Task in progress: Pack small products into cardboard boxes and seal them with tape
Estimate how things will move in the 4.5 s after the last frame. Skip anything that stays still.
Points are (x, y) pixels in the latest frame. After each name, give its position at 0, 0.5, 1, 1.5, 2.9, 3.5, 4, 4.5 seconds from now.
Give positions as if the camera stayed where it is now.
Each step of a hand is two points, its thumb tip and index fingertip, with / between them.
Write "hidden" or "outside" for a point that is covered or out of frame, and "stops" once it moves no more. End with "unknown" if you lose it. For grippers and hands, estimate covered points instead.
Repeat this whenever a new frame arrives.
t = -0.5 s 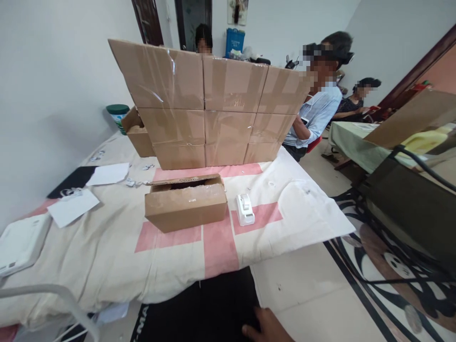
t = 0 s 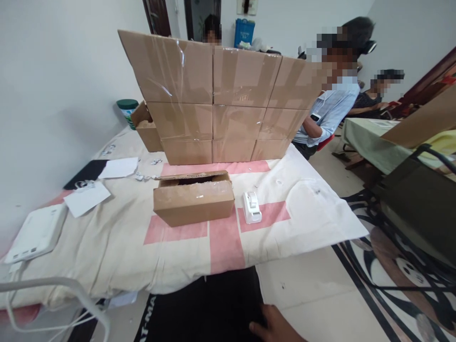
strip of clear tape: hidden hidden hidden (259, 213) (261, 221) (261, 224) (265, 223) (262, 226)
right hand: (251, 327)/(244, 315) (262, 240)/(267, 252) (258, 201)/(258, 211) (261, 213)/(270, 231) (259, 221)/(260, 228) (260, 224)/(268, 233) (264, 224)/(271, 233) (261, 227)/(268, 236)

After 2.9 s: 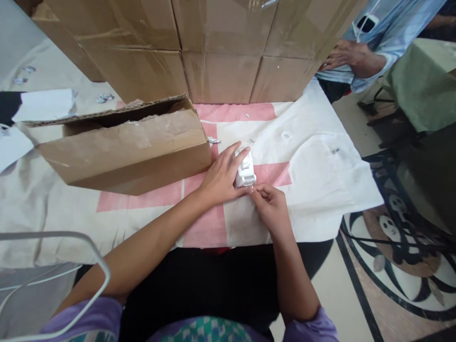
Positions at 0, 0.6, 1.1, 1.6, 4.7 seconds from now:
left hand: (254, 190)/(249, 148) (254, 191)/(247, 147) (253, 192)/(247, 147) (251, 190)/(247, 148) (253, 185)/(240, 140)
right hand: (248, 189)/(250, 197) (250, 194)/(259, 204) (255, 194)/(263, 205) (251, 196)/(259, 207) (253, 199)/(260, 209)

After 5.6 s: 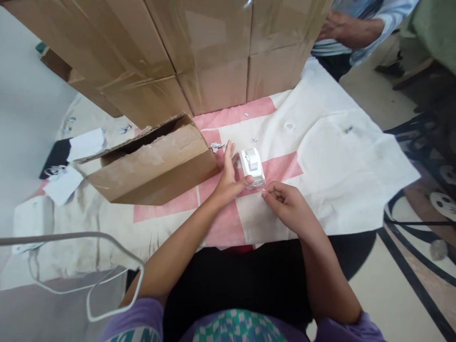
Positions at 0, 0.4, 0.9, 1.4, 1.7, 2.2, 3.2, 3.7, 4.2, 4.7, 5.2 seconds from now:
small cardboard box with old tape: (150, 163) (150, 163) (150, 163) (165, 166) (191, 194) (184, 184) (183, 191) (182, 192) (187, 199) (193, 203) (300, 85)
strip of clear tape: (261, 190) (267, 190) (184, 179) (185, 164) (193, 165) (203, 150) (196, 169) (193, 172) (198, 182) (198, 182) hidden
left hand: (250, 177)/(231, 140) (258, 182)/(246, 152) (263, 197)/(262, 181) (144, 158)/(139, 142) (173, 194)/(177, 172) (153, 178)/(168, 161) (150, 171)/(165, 170) (148, 174)/(163, 173) (153, 173)/(167, 177) (160, 174)/(170, 179) (115, 162)/(127, 146)
right hand: (262, 193)/(269, 202) (270, 197)/(272, 205) (172, 175)/(195, 185) (183, 164)/(202, 174) (192, 160)/(212, 171) (209, 149)/(213, 160) (202, 157)/(213, 180) (199, 162)/(224, 181) (220, 192)/(200, 170) (242, 233)/(211, 208) (317, 152)/(327, 87)

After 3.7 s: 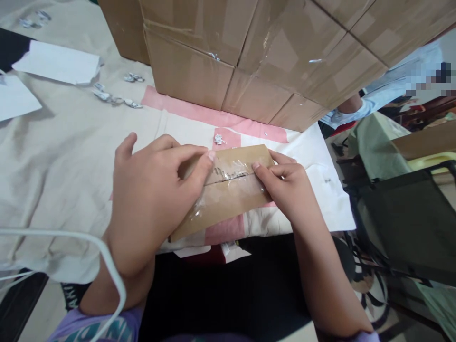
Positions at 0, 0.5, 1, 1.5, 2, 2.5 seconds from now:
small cardboard box with old tape: (222, 188) (224, 196) (231, 204) (354, 146) (336, 129) (333, 123)
strip of clear tape: (242, 172) (246, 184) (246, 184) hidden hidden hidden
left hand: (205, 156)/(208, 160) (207, 157)/(205, 165) (213, 161)/(210, 169) (169, 125)/(174, 111) (186, 155)/(179, 143) (181, 155)/(172, 149)
right hand: (254, 166)/(276, 193) (270, 202)/(254, 173) (283, 247)/(268, 217) (366, 199)/(375, 157) (335, 132)/(373, 135) (313, 131)/(344, 130)

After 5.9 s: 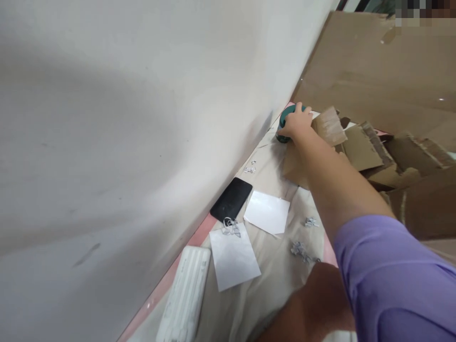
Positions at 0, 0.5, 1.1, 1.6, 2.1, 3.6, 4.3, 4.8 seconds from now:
green canister: (288, 123) (281, 136) (262, 155) (277, 177) (276, 172) hidden hidden hidden
small cardboard box with tabbed flaps: (321, 147) (321, 147) (321, 147) (315, 174) (312, 172) hidden hidden hidden
right hand: (274, 127)/(290, 118) (264, 139)/(277, 126) (265, 158)/(266, 143) (289, 158)/(299, 146) (315, 197)/(314, 191) unknown

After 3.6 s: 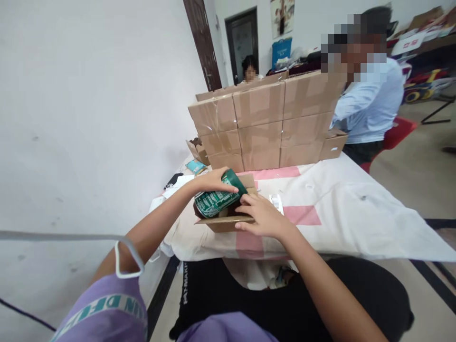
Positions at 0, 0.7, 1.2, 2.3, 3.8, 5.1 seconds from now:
green canister: (219, 196) (247, 203) (240, 202) (231, 204) (231, 204) hidden
small cardboard box with tabbed flaps: (228, 213) (238, 204) (237, 204) (234, 206) (226, 196) (227, 200)
left hand: (237, 189)/(232, 175) (244, 213)/(252, 190) (231, 204)/(221, 200) (212, 211)/(218, 204) (171, 249)/(170, 249) (155, 242)/(154, 242)
right hand: (235, 225)/(237, 214) (261, 201)/(262, 203) (267, 195)/(265, 191) (266, 199)/(265, 188) (247, 198)/(251, 176) (247, 198)/(246, 176)

